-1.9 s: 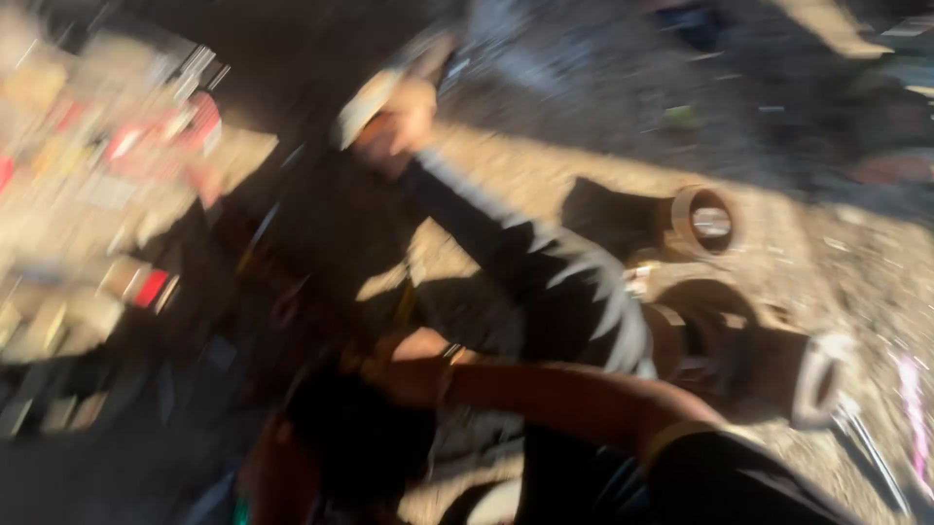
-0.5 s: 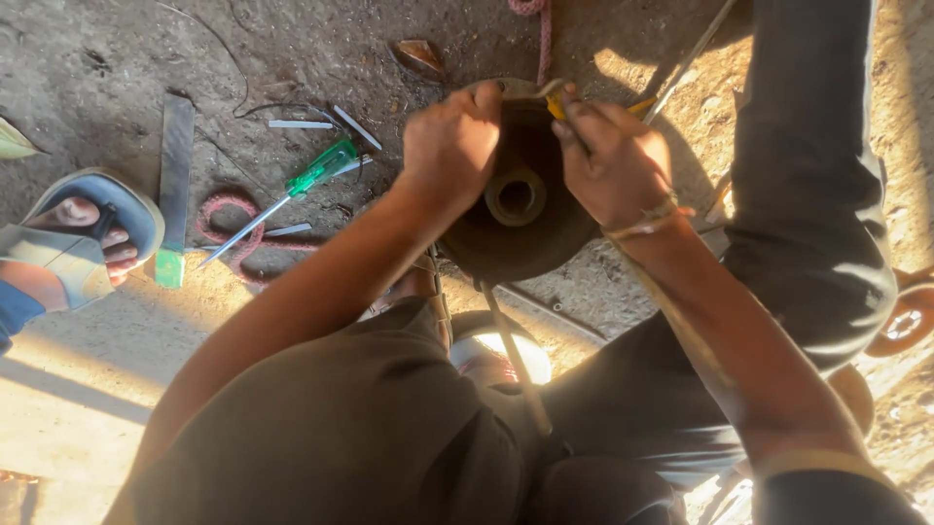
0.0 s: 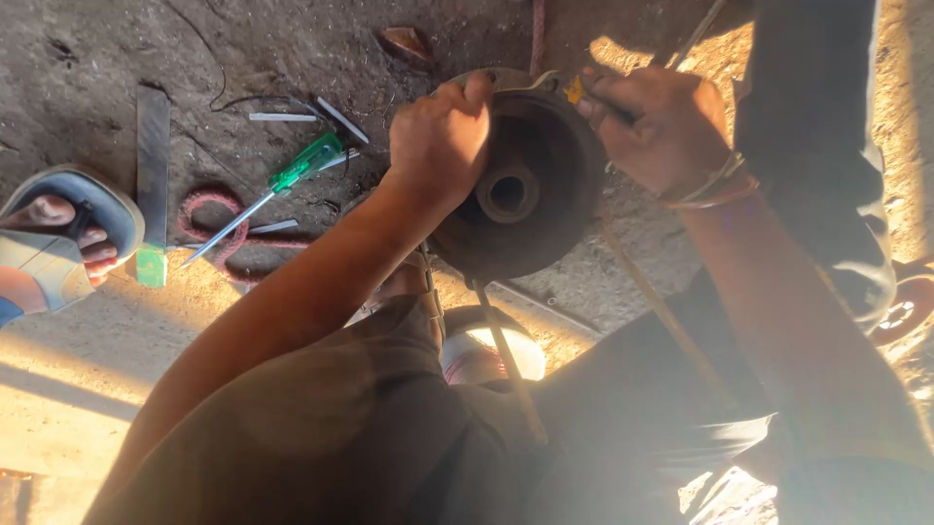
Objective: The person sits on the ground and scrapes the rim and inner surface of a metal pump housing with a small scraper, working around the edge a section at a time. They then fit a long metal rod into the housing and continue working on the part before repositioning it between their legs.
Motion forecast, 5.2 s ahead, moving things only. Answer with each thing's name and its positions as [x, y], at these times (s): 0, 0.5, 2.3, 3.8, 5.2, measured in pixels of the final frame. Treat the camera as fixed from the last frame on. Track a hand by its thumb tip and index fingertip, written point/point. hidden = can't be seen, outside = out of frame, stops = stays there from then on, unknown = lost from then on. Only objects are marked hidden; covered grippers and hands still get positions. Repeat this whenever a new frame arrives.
round metal pump housing: [509, 178] [511, 178] [510, 179] [503, 168] [539, 96]
yellow and black scraper blade: [601, 102] [620, 79] hidden [702, 178] [524, 198]
left hand: [472, 116]/[473, 94] [475, 116]/[476, 99] [470, 123]/[475, 103] [464, 114]/[428, 63] [471, 61]/[463, 48]

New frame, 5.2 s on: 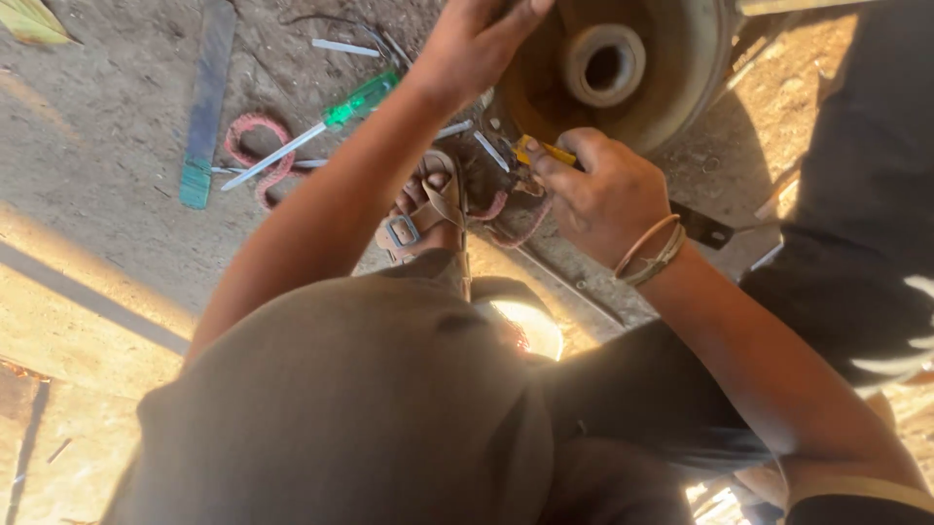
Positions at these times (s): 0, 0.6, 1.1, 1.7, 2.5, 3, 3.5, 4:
yellow and black scraper blade: [576, 171] [568, 144] [576, 144] [555, 136] [538, 138] [562, 152] [538, 140] [526, 133]
left hand: [538, 10]/outside [540, 31]/[545, 24] [542, 28]/[541, 26] [537, 16]/[545, 13] outside [480, 137]/[491, 117] [466, 138]/[494, 113] [450, 132]/[499, 112]
right hand: [553, 182]/[539, 161] [552, 167]/[526, 143] [544, 160]/[514, 141] [538, 156]/[515, 133] [515, 141]/[499, 92] [545, 169]/[528, 145] [536, 156]/[517, 137] [514, 146]/[489, 109]

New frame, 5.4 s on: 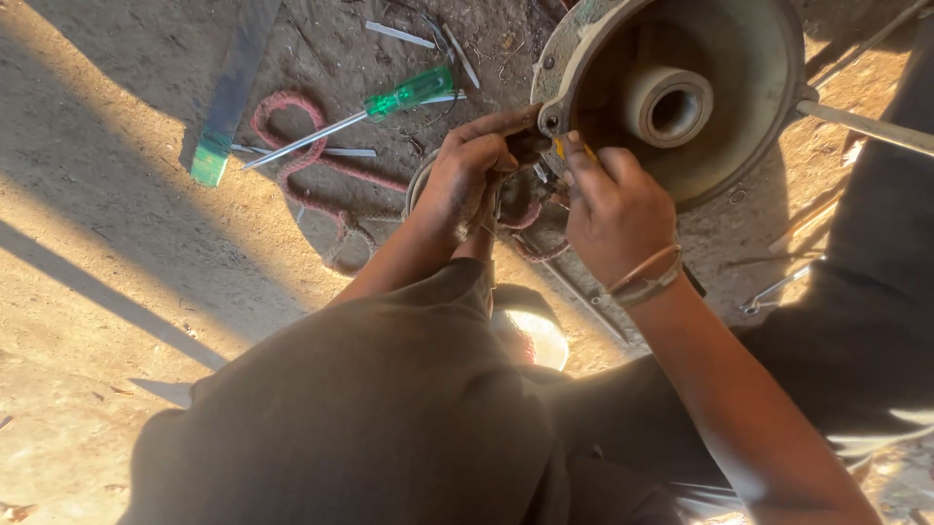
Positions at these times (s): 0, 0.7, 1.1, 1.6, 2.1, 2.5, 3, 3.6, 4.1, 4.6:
round metal pump housing: [671, 96] [670, 97] [670, 97] [671, 101] [672, 103] [670, 107] [654, 132] [652, 137] [647, 133] [660, 157]
yellow and black scraper blade: [587, 168] [641, 204] [613, 193] [562, 167] [563, 187] [562, 176] [570, 198] [550, 195] [550, 182] [744, 202]
left hand: [504, 156]/[537, 112] [484, 130]/[490, 131] [432, 139]/[440, 137] [513, 159]/[531, 116] [516, 161]/[546, 109] [522, 170]/[547, 126] [541, 224]/[549, 196] [542, 213]/[554, 182] [535, 209]/[544, 184] [496, 199]/[504, 184]
right hand: [563, 159]/[554, 106] [626, 215]/[617, 170] [589, 221]/[588, 176] [537, 182]/[547, 135] [545, 150]/[558, 98] [544, 142]/[559, 85] [551, 206]/[563, 166] [534, 193]/[540, 154] [534, 193]/[541, 157] [731, 186]/[748, 193]

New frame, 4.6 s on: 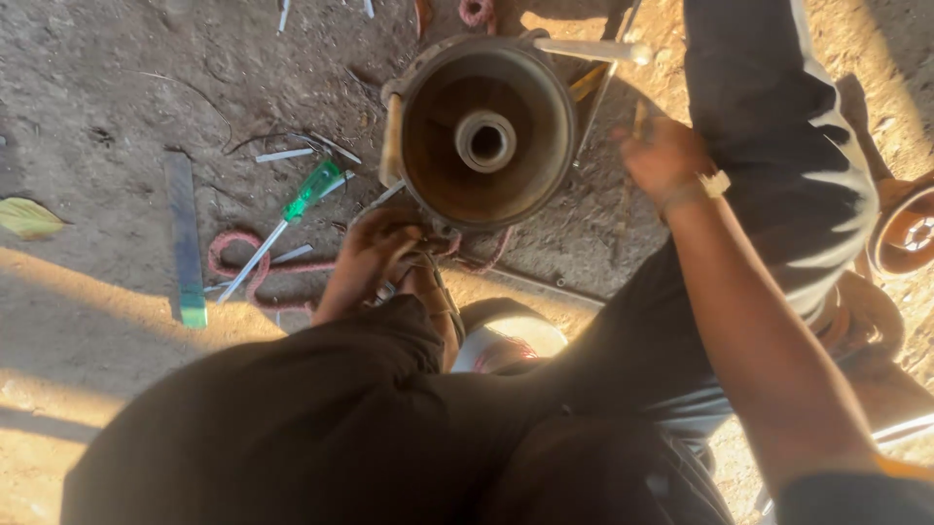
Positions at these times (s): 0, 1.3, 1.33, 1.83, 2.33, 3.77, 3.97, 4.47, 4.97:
long metal rod: [604, 82] outside outside outside outside [633, 119] [648, 114] [699, 84] hidden
left hand: [410, 233]/[414, 218] outside outside [686, 360]/[670, 335] [612, 347]/[581, 306] [598, 106]/[584, 143] [600, 124]/[588, 118] [576, 85]/[571, 118] [527, 252]/[446, 229]
right hand: [615, 127]/[640, 125] outside outside [849, 453]/outside [832, 440]/[876, 455] [693, 81]/[706, 72] [698, 73]/[708, 64] [715, 77]/[727, 62] unknown

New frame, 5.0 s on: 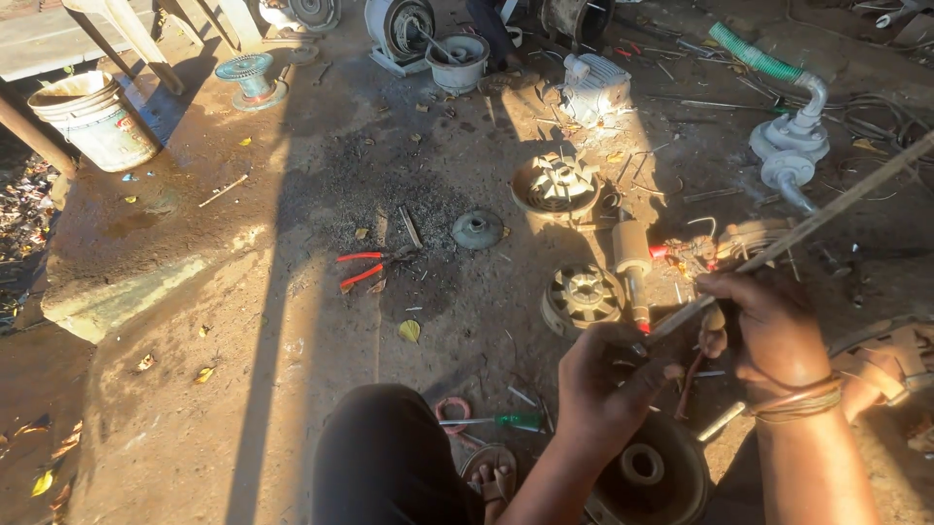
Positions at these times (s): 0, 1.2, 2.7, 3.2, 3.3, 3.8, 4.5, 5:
long metal rod: [795, 236] outside [701, 506] [661, 515] [663, 518] [639, 512] [615, 509] [610, 509]
left hand: [659, 365]/[640, 345] [551, 476]/[550, 476] [583, 514]/[590, 511] [586, 508]/[595, 509] [589, 506]/[596, 509] [589, 477]/[604, 480] stops
right hand: [718, 278]/[709, 286] outside [622, 497]/[630, 496] [596, 508]/[597, 499] [598, 507]/[599, 498] [595, 508]/[594, 493] [587, 505]/[585, 492] [592, 509]/[583, 494]

